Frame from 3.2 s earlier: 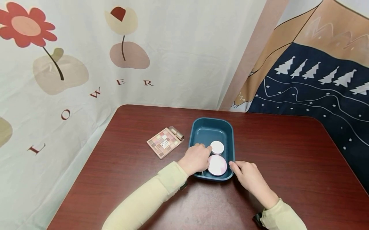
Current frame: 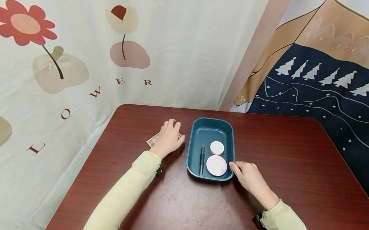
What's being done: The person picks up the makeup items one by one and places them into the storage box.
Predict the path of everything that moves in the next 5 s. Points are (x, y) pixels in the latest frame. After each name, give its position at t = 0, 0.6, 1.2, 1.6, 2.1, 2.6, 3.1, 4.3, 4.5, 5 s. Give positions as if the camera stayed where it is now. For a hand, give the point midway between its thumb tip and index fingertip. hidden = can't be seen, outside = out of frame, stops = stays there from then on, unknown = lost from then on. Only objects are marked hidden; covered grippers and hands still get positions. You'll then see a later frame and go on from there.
gold lipstick with clear cap: (178, 134) (178, 134) (179, 134) (179, 134) (179, 133) (180, 130) (183, 127) (195, 131) (198, 133) (203, 137)
left hand: (177, 131) (175, 133) (175, 134) (175, 135) (175, 135) (177, 131) (181, 128) (194, 131) (196, 133) (200, 138)

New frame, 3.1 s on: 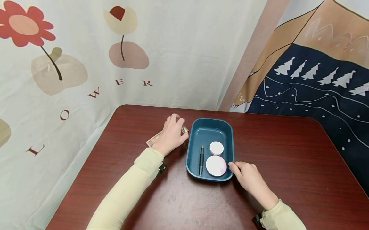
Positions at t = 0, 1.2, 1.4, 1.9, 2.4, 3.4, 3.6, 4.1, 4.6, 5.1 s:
gold lipstick with clear cap: (183, 127) (195, 131) (197, 133) (202, 137) (203, 139) (206, 143) stops
left hand: (180, 128) (193, 131) (195, 133) (199, 138) (200, 141) (202, 145) (202, 145) (203, 145) (201, 144) (196, 137)

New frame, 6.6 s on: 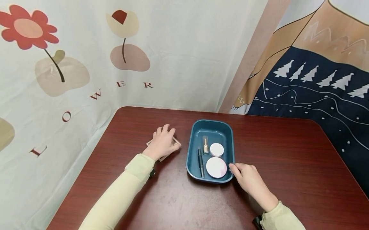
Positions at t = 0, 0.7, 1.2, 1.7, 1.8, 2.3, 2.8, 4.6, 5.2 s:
pink checkered eyeshadow palette: (164, 144) (164, 145) (164, 145) (164, 145) (164, 145) (166, 143) (168, 141) (194, 135) (203, 138)
left hand: (172, 139) (170, 143) (169, 143) (169, 142) (169, 142) (170, 140) (173, 137) (201, 136) (209, 143)

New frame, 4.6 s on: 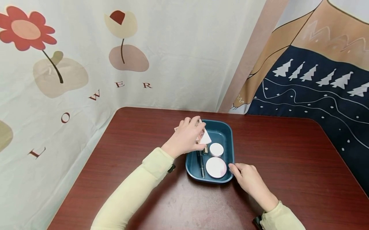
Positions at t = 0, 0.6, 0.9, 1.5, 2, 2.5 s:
pink checkered eyeshadow palette: (194, 135) (203, 138) (205, 140) (207, 143) (207, 146) (206, 147)
left hand: (200, 136) (209, 143) (213, 145) (214, 148) (214, 151) (213, 153)

